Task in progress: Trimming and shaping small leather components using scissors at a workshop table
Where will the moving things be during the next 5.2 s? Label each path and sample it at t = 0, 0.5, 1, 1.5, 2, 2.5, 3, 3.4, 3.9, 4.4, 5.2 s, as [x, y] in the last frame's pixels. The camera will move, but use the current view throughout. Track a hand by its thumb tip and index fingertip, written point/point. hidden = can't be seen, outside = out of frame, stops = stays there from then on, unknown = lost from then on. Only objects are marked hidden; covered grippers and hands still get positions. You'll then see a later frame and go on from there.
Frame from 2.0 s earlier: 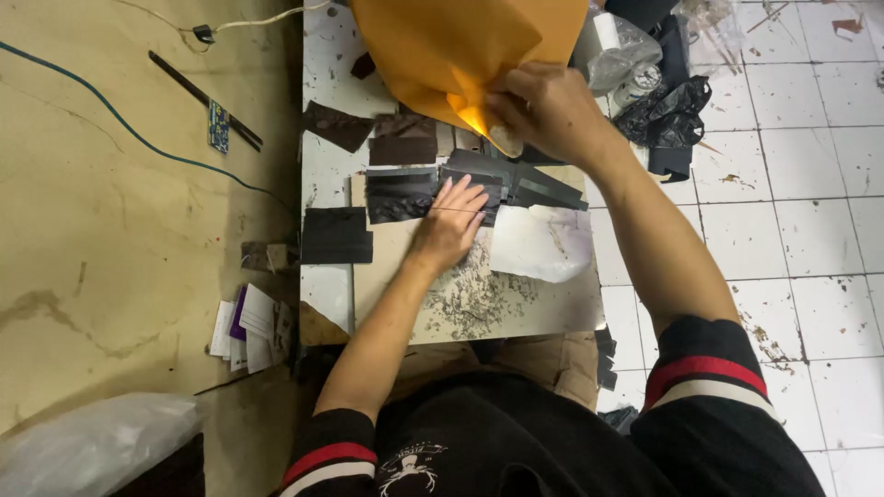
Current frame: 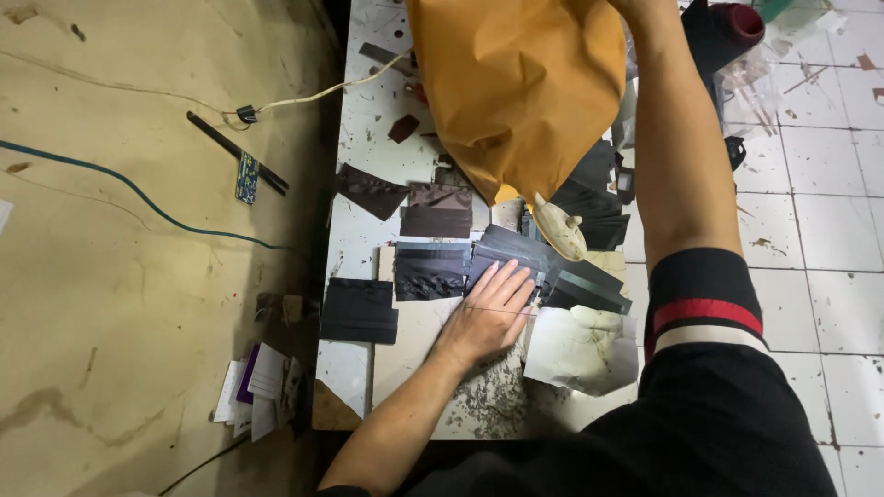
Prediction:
white paper sheet: [581, 351] [581, 351] [581, 351] [581, 351] [581, 351] [562, 359] [590, 366] stops
lamp with orange paper shade: hidden hidden [513, 137] [514, 174] [523, 104] stops
left hand: [530, 310]/[533, 283] [530, 309]/[535, 282] [531, 315]/[539, 287] [533, 326]/[536, 292] [533, 330]/[538, 301] [528, 331]/[540, 303] [535, 326]/[538, 292] [534, 327]/[541, 288] [524, 327]/[535, 286] stops

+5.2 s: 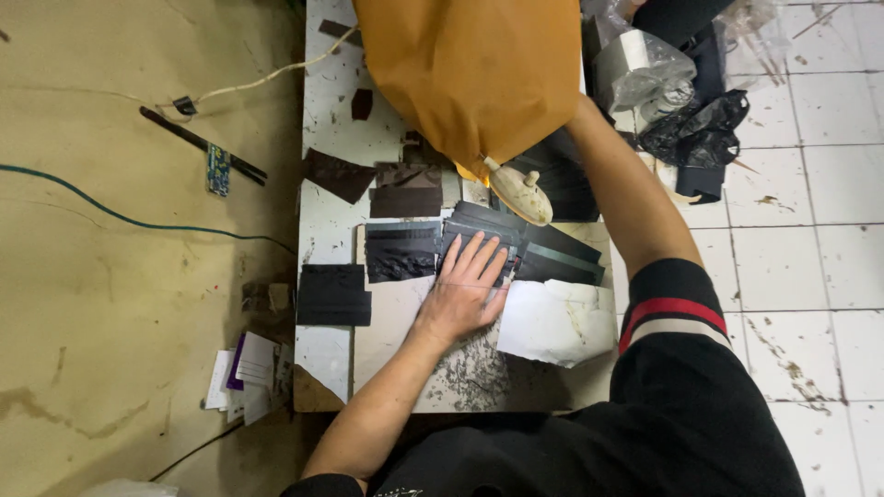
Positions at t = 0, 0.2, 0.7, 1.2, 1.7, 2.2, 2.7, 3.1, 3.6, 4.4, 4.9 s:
scissors with red-brown handles: hidden hidden [609, 328] [580, 341] [586, 353] [577, 343] [468, 389] [486, 360] [485, 360] [492, 343] [493, 415]
chain of stitched black leather pieces: [481, 244] [481, 244] [481, 244] [483, 252] [451, 251] [417, 309] [409, 364] [418, 361] [413, 440] [415, 409] [423, 383]
left hand: [506, 288]/[506, 253] [508, 291]/[507, 256] [502, 315]/[517, 276] [538, 369]/[525, 304] [488, 291]/[486, 280] [394, 363]/[361, 300] [411, 381]/[390, 352] [419, 337]/[401, 332] [411, 440]/[414, 441] [398, 407]/[409, 417] [409, 367]/[416, 370]
right hand: [540, 105]/[538, 88] [555, 130]/[554, 115] [604, 364]/[612, 320] [588, 366]/[600, 335] [580, 384]/[605, 342] [566, 373]/[595, 342] [471, 409]/[477, 382] [504, 385]/[505, 358] [494, 386]/[489, 369] [503, 369]/[506, 353] [503, 429]/[488, 416]

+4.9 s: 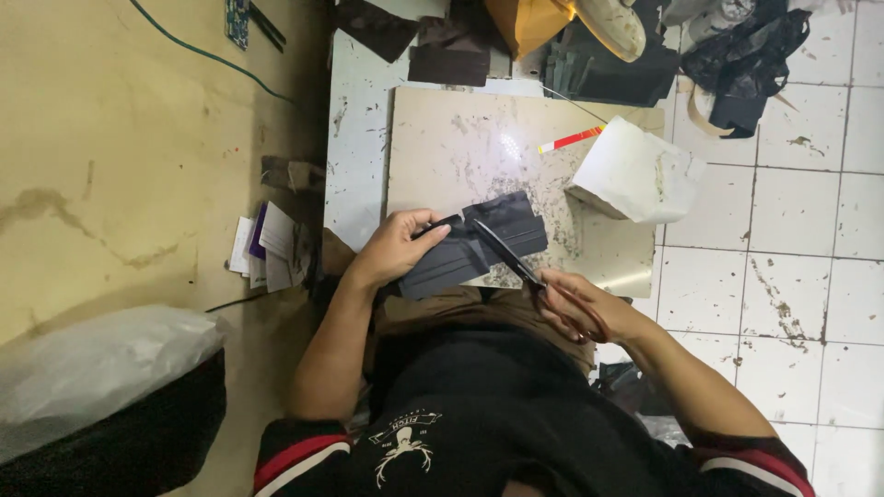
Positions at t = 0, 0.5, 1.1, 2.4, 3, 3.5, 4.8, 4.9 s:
scissors with red-brown handles: [532, 280] [517, 275] [530, 257] [532, 268] [557, 234] [540, 289] [477, 270] [479, 267]
chain of stitched black leather pieces: [453, 257] [452, 259] [468, 307] [449, 284] [465, 288] [450, 272] [452, 305] [455, 306]
left hand: [447, 230]/[453, 234] [447, 233]/[450, 240] [461, 312]/[468, 305] [456, 256]/[463, 257] [453, 279]/[452, 289] [469, 249]/[477, 247] [466, 265]/[467, 252] [463, 264]/[463, 252]
right hand: [543, 290]/[524, 283] [530, 266]/[506, 267] [517, 296]/[512, 264] [525, 280]/[522, 278] [539, 266]/[541, 238] [550, 307]/[534, 311] [485, 293]/[475, 266] [483, 291]/[472, 265]

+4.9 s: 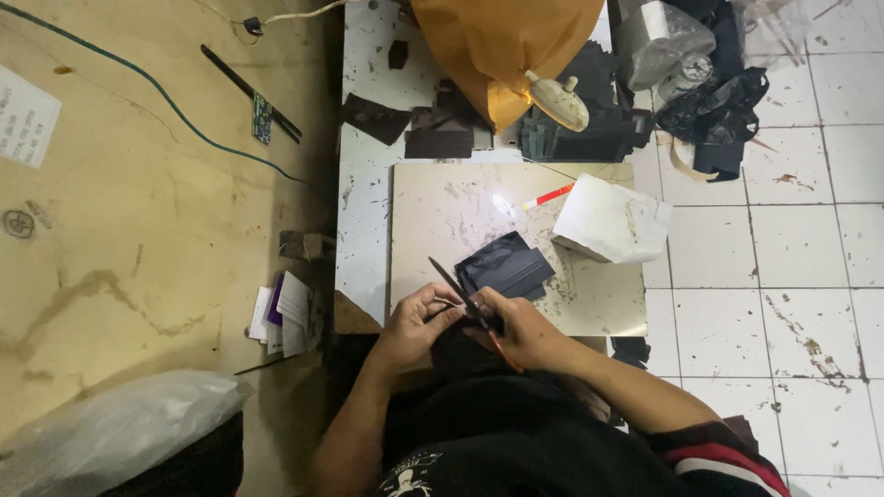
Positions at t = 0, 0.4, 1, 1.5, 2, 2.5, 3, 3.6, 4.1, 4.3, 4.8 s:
scissors with red-brown handles: [478, 313] [521, 293] [553, 263] [522, 315] [520, 308] [515, 312] [552, 272] [528, 323] [522, 310] [494, 326] [518, 310]
chain of stitched black leather pieces: [459, 352] [478, 330] [464, 299] [462, 306] [458, 306] [468, 364] [460, 334] [451, 316] [454, 332] [462, 360] [463, 356]
left hand: [463, 312]/[463, 301] [447, 341]/[450, 338] [456, 287]/[458, 295] [451, 289]/[454, 299] [444, 293]/[448, 300] [478, 337]/[478, 349] [448, 316]/[453, 320] [471, 289]/[470, 280] [471, 300]/[470, 287] [469, 326]/[469, 303] [433, 370]/[439, 367]
right hand: [484, 336]/[471, 312] [511, 309]/[513, 292] [558, 293]/[558, 262] [534, 311]/[518, 337] [519, 312]/[513, 328] [496, 351]/[500, 330] [532, 295]/[533, 272] [528, 330]/[529, 345] [512, 324]/[514, 321] [478, 347]/[485, 329] [503, 347]/[501, 324]

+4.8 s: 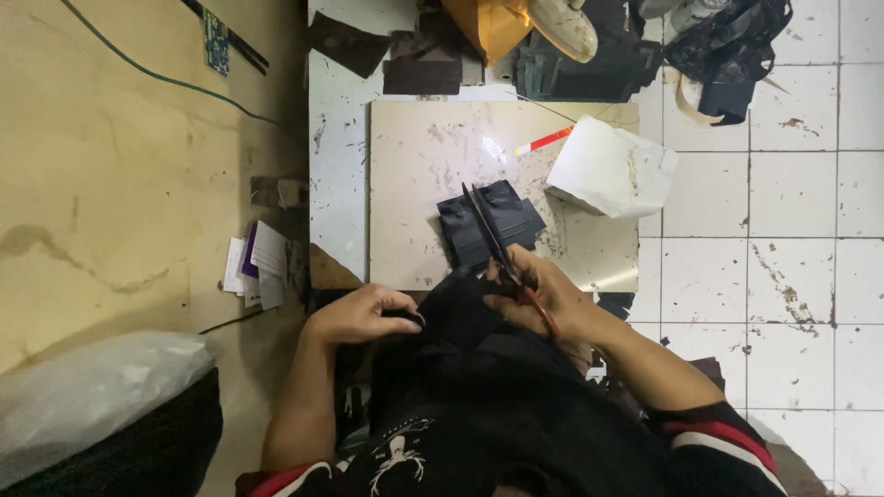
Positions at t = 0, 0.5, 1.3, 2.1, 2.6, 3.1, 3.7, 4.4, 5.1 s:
scissors with red-brown handles: [508, 268] [552, 219] [525, 274] [538, 244] [479, 296] [549, 213] [519, 265] [488, 298] [533, 271]
chain of stitched black leather pieces: [449, 315] [452, 263] [446, 264] [446, 246] [440, 324] [442, 269] [445, 257] [446, 331] [442, 259]
left hand: [417, 328]/[423, 324] [450, 245]/[442, 256] [457, 239]/[463, 210] [446, 211]/[452, 202] [445, 309]/[458, 277] [440, 245]/[444, 254] [446, 227]/[452, 234] [449, 328]/[457, 297] [449, 226]/[454, 233]
right hand: [492, 307]/[490, 283] [547, 242]/[553, 213] [530, 279]/[530, 300] [522, 266]/[531, 244] [466, 325]/[467, 301] [530, 242]/[539, 212] [522, 268]/[515, 287] [477, 319]/[483, 307] [532, 287]/[527, 282]

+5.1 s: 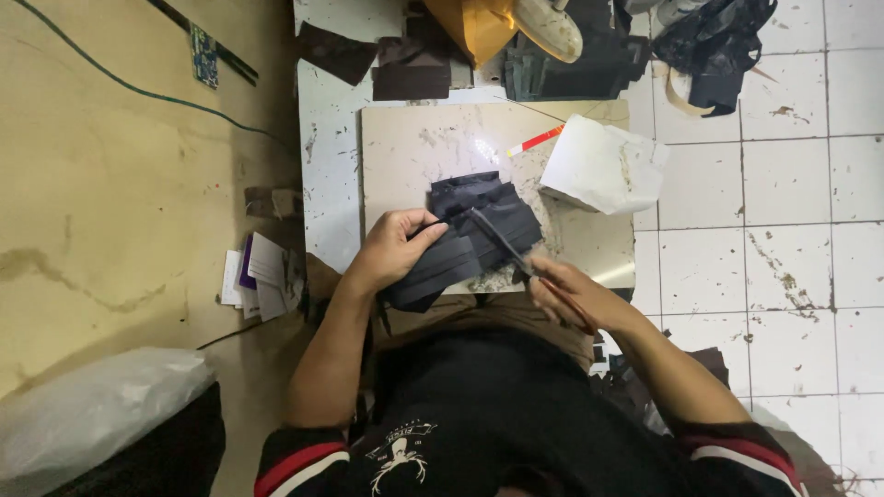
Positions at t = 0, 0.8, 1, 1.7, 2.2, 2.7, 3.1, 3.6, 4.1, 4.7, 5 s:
scissors with red-brown handles: [528, 271] [494, 309] [533, 265] [536, 251] [507, 253] [495, 294] [542, 235] [526, 268] [506, 257] [489, 295] [544, 238]
chain of stitched black leather pieces: [437, 262] [443, 340] [443, 334] [438, 254] [436, 258] [441, 328] [434, 316] [438, 253] [435, 259] [448, 324] [433, 320]
left hand: [442, 230]/[447, 236] [437, 336]/[449, 317] [414, 340]/[419, 343] [443, 223]/[443, 234] [440, 226]/[441, 237] [459, 294]/[465, 298] [414, 296]/[416, 308] [437, 228]/[445, 232] [432, 233]/[442, 233] [438, 316]/[450, 287] [420, 303]/[428, 309]
right hand: [527, 287]/[523, 281] [477, 331]/[478, 315] [510, 301]/[506, 275] [531, 281]/[530, 256] [504, 256]/[508, 278] [476, 313]/[476, 287] [526, 263]/[525, 237] [525, 280]/[529, 291] [505, 252]/[514, 283] [477, 312]/[479, 298] [524, 269]/[527, 244]

